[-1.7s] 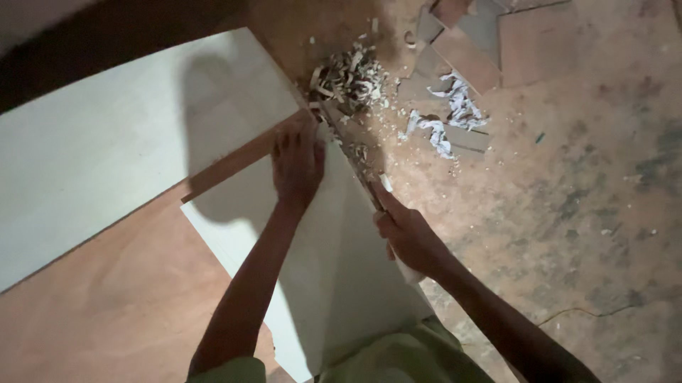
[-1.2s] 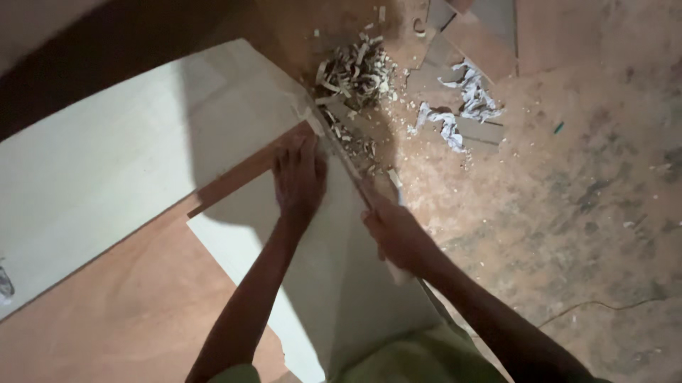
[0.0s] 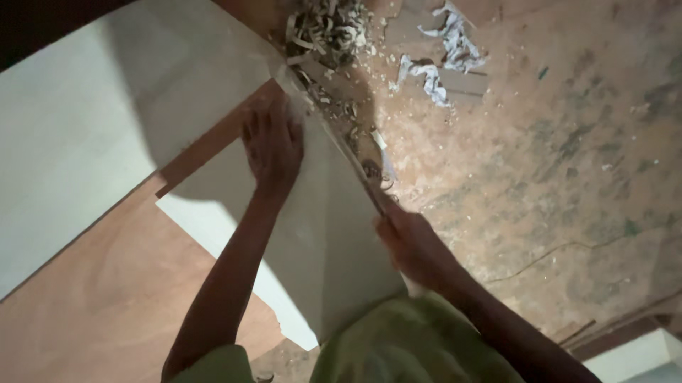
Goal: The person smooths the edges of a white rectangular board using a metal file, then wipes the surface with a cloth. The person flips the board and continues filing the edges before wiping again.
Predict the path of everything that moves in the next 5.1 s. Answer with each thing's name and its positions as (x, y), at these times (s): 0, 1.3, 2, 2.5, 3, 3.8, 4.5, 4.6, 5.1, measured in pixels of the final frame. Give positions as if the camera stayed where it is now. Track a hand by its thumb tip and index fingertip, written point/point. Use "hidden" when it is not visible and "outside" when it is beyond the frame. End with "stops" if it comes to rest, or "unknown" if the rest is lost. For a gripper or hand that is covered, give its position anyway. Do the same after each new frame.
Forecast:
small white rectangular board: (290, 211) (285, 214) (298, 213) (316, 216) (313, 218) (321, 214) (309, 224) stops
long metal file with handle: (368, 191) (399, 230) (401, 247) (433, 245) (419, 271) (436, 273) (473, 245) (471, 247) (485, 238)
left hand: (296, 123)/(281, 99) (282, 117)/(268, 98) (281, 114)/(272, 96) (339, 192)/(333, 168) (374, 245)/(382, 224) (367, 242)/(377, 225) (316, 182)/(323, 143) (289, 136)/(288, 97) (395, 278)/(398, 243)
right hand: (369, 211)/(365, 173) (416, 278)/(414, 239) (425, 291)/(419, 251) (450, 312)/(450, 272) (441, 332)/(438, 289) (446, 313)/(445, 277) (472, 284)/(476, 255) (471, 288)/(474, 259) (478, 289)/(488, 256)

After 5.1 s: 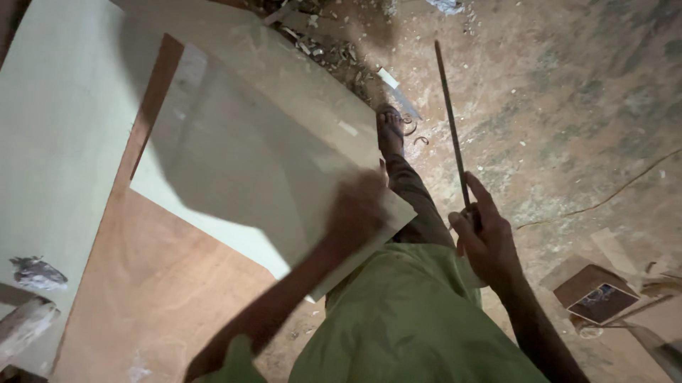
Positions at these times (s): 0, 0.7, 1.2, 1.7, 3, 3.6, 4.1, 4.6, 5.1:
small white rectangular board: (261, 176) (260, 170) (255, 174) (252, 208) (251, 223) (253, 218) (263, 213) (249, 215) (222, 210)
long metal file with handle: (458, 154) (346, 159) (366, 166) (465, 180) (408, 149) (277, 45) (284, 40) (285, 46) (261, 30)
left hand: (382, 221)/(378, 183) (318, 164)/(281, 135) (311, 158)/(275, 129) (283, 161)/(257, 130) (170, 212)/(134, 208) (236, 276)/(210, 283) (245, 273)/(221, 279) (231, 271)/(211, 275) (244, 194)/(216, 182)
right hand: (454, 217)/(468, 177) (372, 210)/(365, 172) (392, 210)/(383, 176) (426, 226)/(439, 211) (379, 187)/(393, 164) (298, 95)/(299, 74) (303, 88)/(303, 65) (305, 104)/(306, 77) (294, 114)/(295, 77)

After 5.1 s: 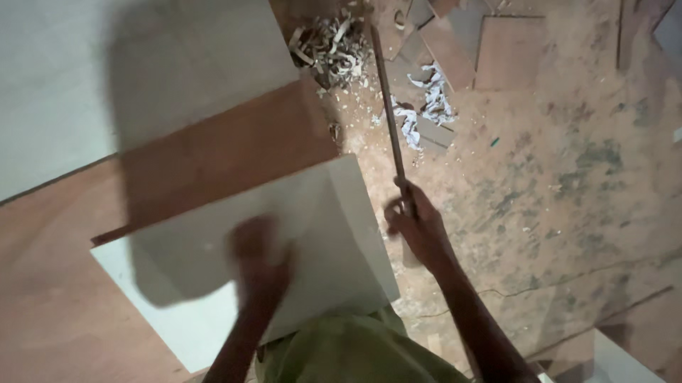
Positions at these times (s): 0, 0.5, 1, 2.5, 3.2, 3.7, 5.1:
small white rectangular board: (256, 261) (249, 242) (244, 241) (265, 247) (264, 246) (270, 247) (287, 263)
long metal file with handle: (395, 147) (380, 197) (374, 204) (363, 164) (380, 205) (387, 225) (388, 270)
left hand: (285, 252)/(265, 231) (349, 193)/(348, 165) (350, 196)/(349, 167) (347, 193)/(347, 170) (347, 194)/(345, 170) (346, 199)/(345, 177) (344, 194)/(345, 169)
right hand: (392, 216)/(398, 188) (396, 244)/(394, 219) (393, 249)/(392, 228) (372, 192)/(370, 168) (387, 236)/(385, 205) (395, 260)/(392, 227) (400, 304)/(390, 285)

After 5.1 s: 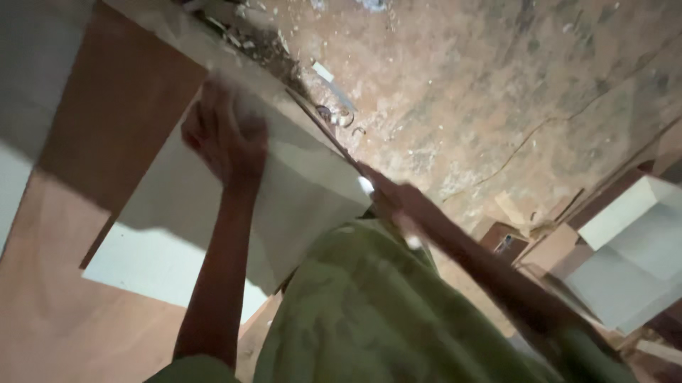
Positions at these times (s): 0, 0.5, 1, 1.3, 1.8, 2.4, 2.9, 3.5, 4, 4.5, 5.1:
small white rectangular board: (226, 207) (228, 199) (229, 209) (230, 208) (224, 185) (214, 179) (218, 180) (235, 205) (242, 197) (247, 201) (230, 187)
long metal file with handle: (350, 160) (392, 132) (381, 133) (384, 132) (372, 72) (378, 150) (380, 138) (325, 122) (216, 56) (198, 40) (260, 82)
left hand: (249, 104)/(224, 75) (225, 100)/(181, 74) (217, 126)/(197, 106) (212, 126)/(193, 112) (164, 97)/(133, 85) (333, 150)/(324, 126) (332, 151)/(326, 130) (232, 111)/(202, 82) (226, 99)/(196, 72) (222, 91)/(192, 61) (216, 92)/(190, 60)
right hand: (374, 188)/(363, 172) (395, 191)/(405, 168) (373, 197)/(385, 177) (375, 195)/(384, 175) (371, 150)/(379, 126) (423, 190)/(405, 158) (403, 162)/(389, 135) (339, 143)/(327, 107) (248, 88)/(231, 57) (231, 69)/(214, 37) (291, 112)/(265, 67)

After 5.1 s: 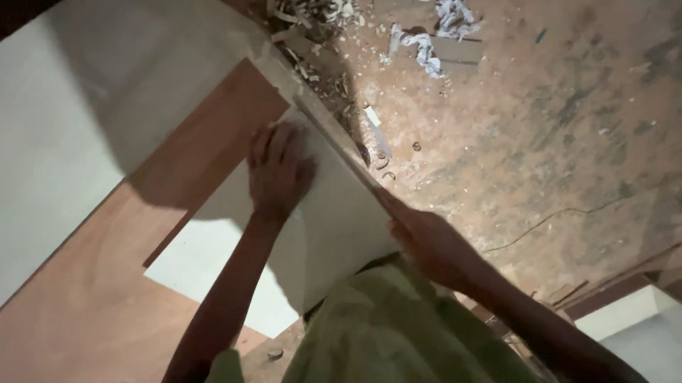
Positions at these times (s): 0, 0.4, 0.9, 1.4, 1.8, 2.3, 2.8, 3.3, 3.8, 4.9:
small white rectangular board: (279, 226) (277, 230) (269, 224) (266, 221) (269, 217) (265, 225) (279, 214) (282, 225) stops
long metal file with handle: (362, 177) (373, 191) (390, 196) (407, 200) (418, 208) (422, 222) (485, 226) (510, 247) (454, 305) (400, 256)
left hand: (310, 158)/(300, 131) (311, 161)/(298, 134) (306, 160)/(296, 131) (303, 159)/(293, 130) (305, 159)/(293, 128) (289, 159)/(283, 126) (369, 173)/(349, 137) (470, 274)/(480, 252) (444, 328)/(451, 288) (231, 275)/(185, 263)
right hand: (381, 207)/(370, 166) (396, 229)/(388, 185) (413, 242)/(408, 207) (427, 241)/(419, 206) (430, 250)/(427, 216) (437, 251)/(434, 218) (489, 269)/(490, 237) (498, 298)/(509, 262) (445, 335)/(462, 321) (369, 287)/(377, 281)

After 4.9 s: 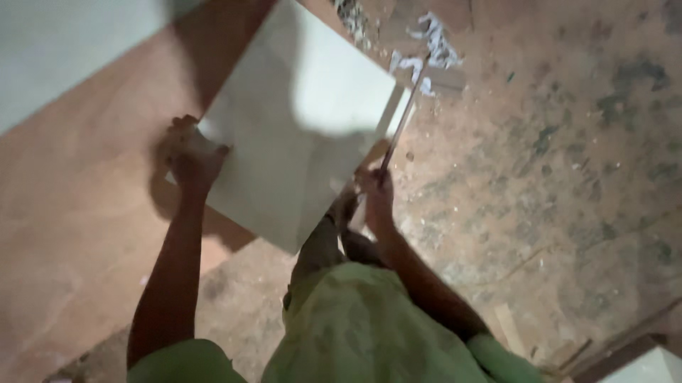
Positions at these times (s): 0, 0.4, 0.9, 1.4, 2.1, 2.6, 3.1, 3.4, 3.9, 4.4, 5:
small white rectangular board: (286, 126) (313, 130) (316, 127) (312, 112) (307, 91) (297, 78) (297, 63) (297, 64) (298, 67) (299, 77) (299, 79)
long metal file with handle: (396, 138) (397, 75) (394, 59) (400, 6) outside (372, 3) (364, 22) (362, 23) (357, 10) outside outside
left hand: (231, 149)/(193, 120) (293, 197)/(266, 193) (296, 180)/(264, 172) (317, 72)/(298, 44) outside (328, 2)/outside outside outside outside stops
right hand: (365, 175)/(372, 171) (380, 82)/(381, 76) (378, 72)/(387, 59) (394, 60)/(399, 47) (389, 21)/(386, 12) (386, 28)/(385, 27) (387, 33)/(385, 41) (385, 34)/(382, 38) (377, 25)/(376, 23) outside outside

